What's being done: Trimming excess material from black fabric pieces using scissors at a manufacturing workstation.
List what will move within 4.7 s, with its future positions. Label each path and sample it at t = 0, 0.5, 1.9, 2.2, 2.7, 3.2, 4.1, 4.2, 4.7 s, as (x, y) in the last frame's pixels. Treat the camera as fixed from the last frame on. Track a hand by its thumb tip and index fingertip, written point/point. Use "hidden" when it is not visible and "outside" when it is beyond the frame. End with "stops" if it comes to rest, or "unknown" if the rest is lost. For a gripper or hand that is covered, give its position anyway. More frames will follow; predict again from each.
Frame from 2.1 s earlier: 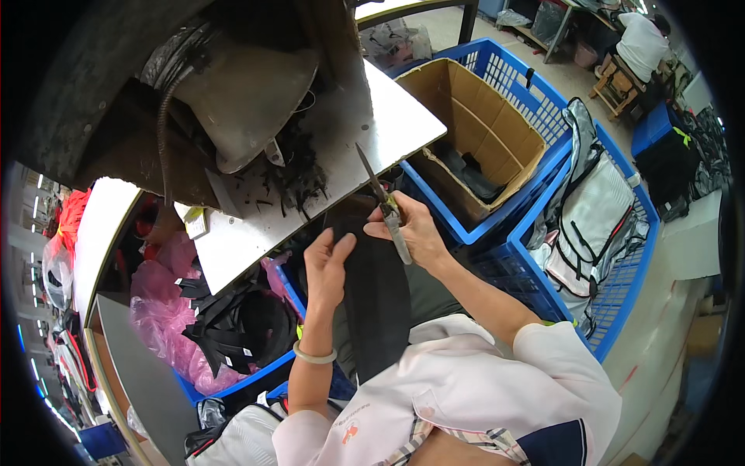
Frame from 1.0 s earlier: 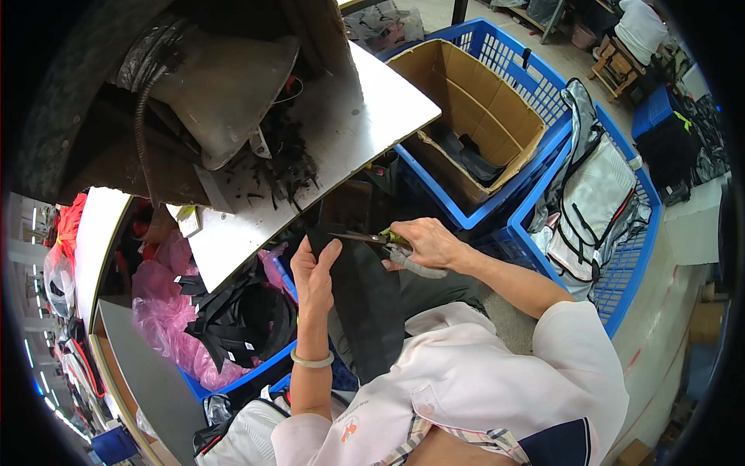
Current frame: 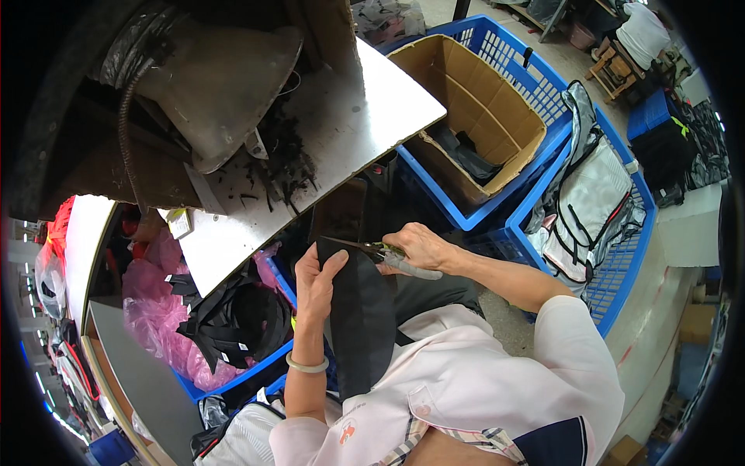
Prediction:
large scissors with wrapped handles: (384, 252) (399, 211) (391, 216) (392, 246) (389, 261) (386, 266) (402, 217) (401, 213) (395, 216)
curved black fabric piece: (361, 312) (291, 245) (346, 282) (356, 292) (365, 296) (366, 302) (296, 241) (279, 224) (301, 221)
left hand: (344, 255)/(344, 246) (263, 186)/(261, 175) (342, 267)/(338, 254) (336, 267)/(333, 262) (346, 271)/(341, 266) (354, 278)/(352, 270) (269, 210)/(267, 204) (253, 190)/(251, 184) (288, 180)/(284, 180)
right hand: (376, 271)/(400, 255) (390, 226)/(415, 235) (382, 240)/(393, 232) (398, 267)/(397, 239) (399, 279)/(402, 255) (395, 281)/(399, 263) (392, 239)/(413, 240) (390, 235)/(414, 240) (378, 241)/(392, 240)

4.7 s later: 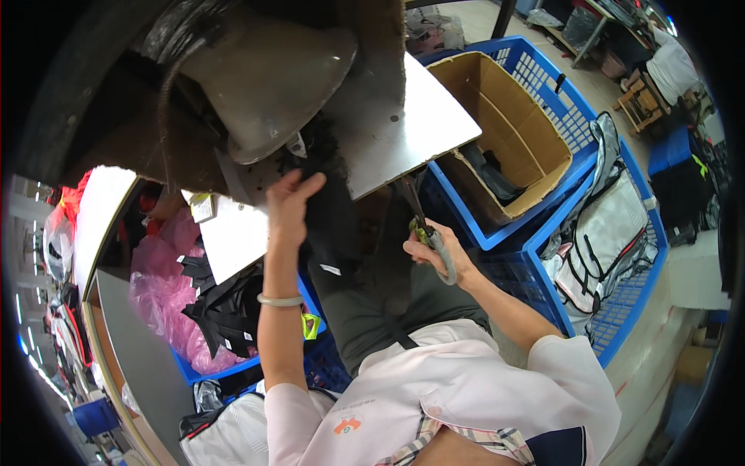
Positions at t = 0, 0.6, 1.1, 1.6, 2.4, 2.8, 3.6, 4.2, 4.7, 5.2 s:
large scissors with wrapped handles: (423, 228) (435, 241) (547, 185) (516, 192) (523, 187) (488, 206) (503, 229) (382, 279) (456, 264) (437, 262)
curved black fabric piece: (331, 221) (392, 255) hidden hidden hidden hidden hidden hidden hidden hidden
curved black fabric piece: hidden hidden hidden hidden hidden (229, 277) (228, 317) (361, 321) (419, 299) (403, 323)
left hand: (323, 179)/(319, 178) (365, 237)/(367, 229) (285, 317)/(283, 314) (299, 317)/(296, 314) (233, 271)/(229, 284) (238, 281)/(245, 287) (219, 283)/(219, 280) (390, 350)/(395, 342) (390, 249)/(392, 236) (386, 251)/(387, 243)
right hand: (404, 250)/(417, 251) (415, 257)/(432, 241) (526, 180)/(534, 182) (495, 192)/(504, 193) (503, 196)/(510, 199) (470, 210)/(478, 212) (482, 232)/(492, 232) (367, 308)/(382, 297) (433, 294)/(442, 286) (434, 284)/(443, 260)

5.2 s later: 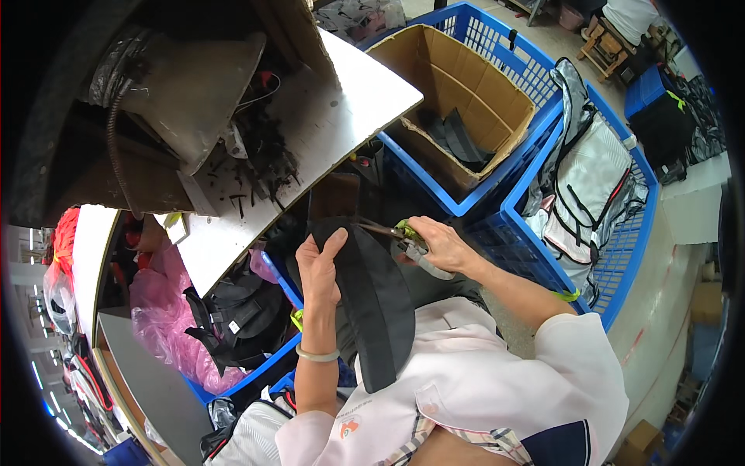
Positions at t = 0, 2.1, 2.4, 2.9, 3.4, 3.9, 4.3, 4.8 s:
large scissors with wrapped handles: (403, 235) (392, 206) (359, 202) (371, 227) (378, 252) (376, 258) (370, 260) (359, 242)
curved black fabric piece: (375, 303) (268, 239) (340, 266) (350, 263) (348, 282) (346, 290) (339, 295) (319, 271)
left hand: (343, 233)/(343, 226) (252, 168)/(249, 162) (306, 195)/(308, 189) (330, 265)/(332, 263) (325, 264)/(324, 261) (321, 267)/(320, 264) (323, 266)/(324, 261) (306, 243)/(304, 247)
right hand: (404, 259)/(409, 232) (383, 223)/(405, 224) (334, 235)/(349, 216) (363, 252)/(378, 245) (384, 272)/(383, 242) (380, 276)/(389, 259) (376, 273)/(386, 260) (358, 255)/(370, 246)

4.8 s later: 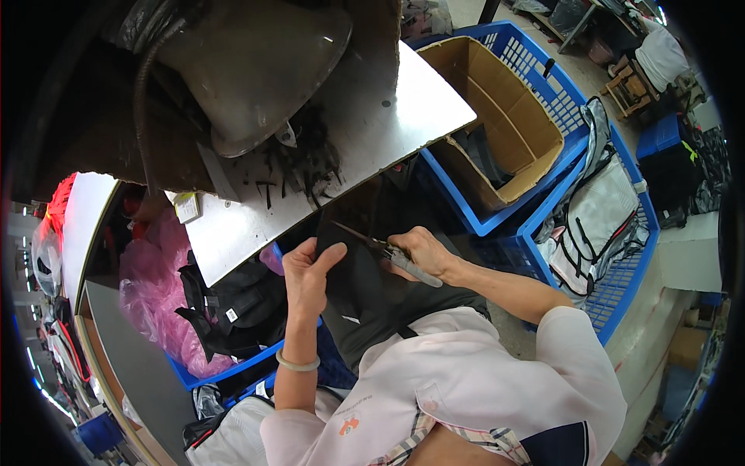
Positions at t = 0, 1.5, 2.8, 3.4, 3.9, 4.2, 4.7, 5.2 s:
large scissors with wrapped handles: (390, 252) (424, 214) (348, 263) (297, 305) (345, 245) (340, 244) (369, 258) (383, 260)
curved black fabric piece: (353, 280) (312, 216) hidden hidden hidden hidden hidden hidden
curved black fabric piece: hidden hidden (280, 325) (268, 324) (335, 308) (321, 297) (328, 301) (363, 312)
curved black fabric piece: hidden hidden hidden hidden (273, 281) (254, 302) hidden hidden
left hand: (342, 248)/(339, 253) (295, 167)/(279, 160) (265, 336)/(257, 345) (260, 332)/(255, 332) (289, 294)/(286, 296) (234, 310)/(234, 326) (300, 279)/(299, 271) (341, 277)/(335, 265)
right hand: (388, 265)/(401, 257) (404, 228)/(416, 228) (341, 277)/(330, 260) (298, 328)/(289, 294) (320, 274)/(339, 258) (316, 264)/(336, 252) (351, 283)/(364, 267) (387, 281)/(389, 250)

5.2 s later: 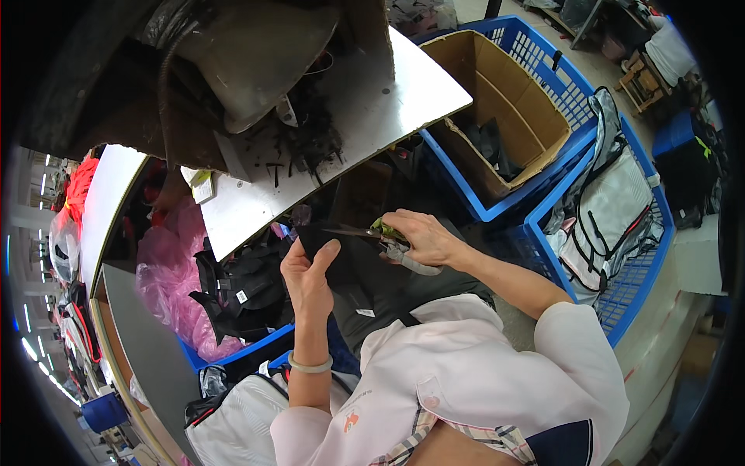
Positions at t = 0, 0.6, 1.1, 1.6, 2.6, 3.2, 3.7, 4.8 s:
large scissors with wrapped handles: (382, 236) (383, 241) (384, 237) (399, 199) (411, 205) (387, 202) (404, 200) (412, 234)
curved black fabric piece: (355, 280) (360, 283) (360, 283) (329, 229) (368, 227) (307, 215) (307, 183) (382, 298)
left hand: (335, 245)/(331, 234) (345, 249)/(342, 238) (350, 243)/(352, 233) (321, 189)/(321, 181) (359, 220)/(357, 210) (297, 192)/(300, 187) (301, 148)/(301, 140) (359, 231)/(361, 225)
right hand: (385, 257)/(388, 228) (385, 259)/(397, 241) (385, 249)/(399, 239) (389, 223)/(404, 215) (389, 224)/(399, 225) (374, 229)/(381, 218) (383, 220)/(393, 216) (413, 255)/(421, 232)

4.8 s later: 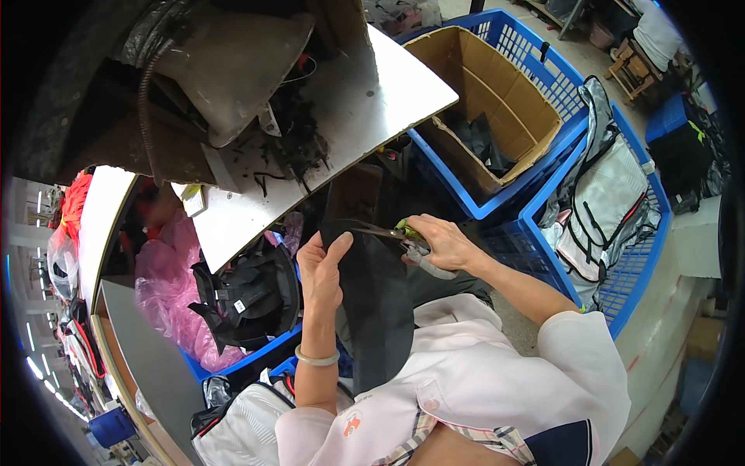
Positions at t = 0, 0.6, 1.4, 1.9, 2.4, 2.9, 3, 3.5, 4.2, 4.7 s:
large scissors with wrapped handles: (404, 236) (397, 241) (387, 212) (386, 225) (380, 230) (379, 234) (375, 233) (374, 236) (394, 200) (407, 200)
curved black fabric piece: (375, 303) (370, 301) (349, 291) (342, 272) (342, 280) (341, 284) (341, 290) (340, 292) (323, 259) (285, 214)
left hand: (349, 237)/(350, 231) (344, 236)/(345, 230) (336, 229)/(339, 225) (323, 214)/(323, 211) (323, 221)/(324, 217) (324, 226)/(324, 224) (329, 230)/(329, 230) (336, 233)/(339, 233) (303, 208)/(305, 200) (273, 153)/(264, 135)
right hand: (405, 258)/(413, 233) (401, 255)/(410, 241) (386, 235)/(400, 222) (388, 246)/(399, 226) (383, 246)/(396, 231) (381, 249)/(394, 237) (379, 248)/(391, 233) (375, 249)/(388, 236) (383, 219)/(400, 218) (395, 216)/(413, 221)

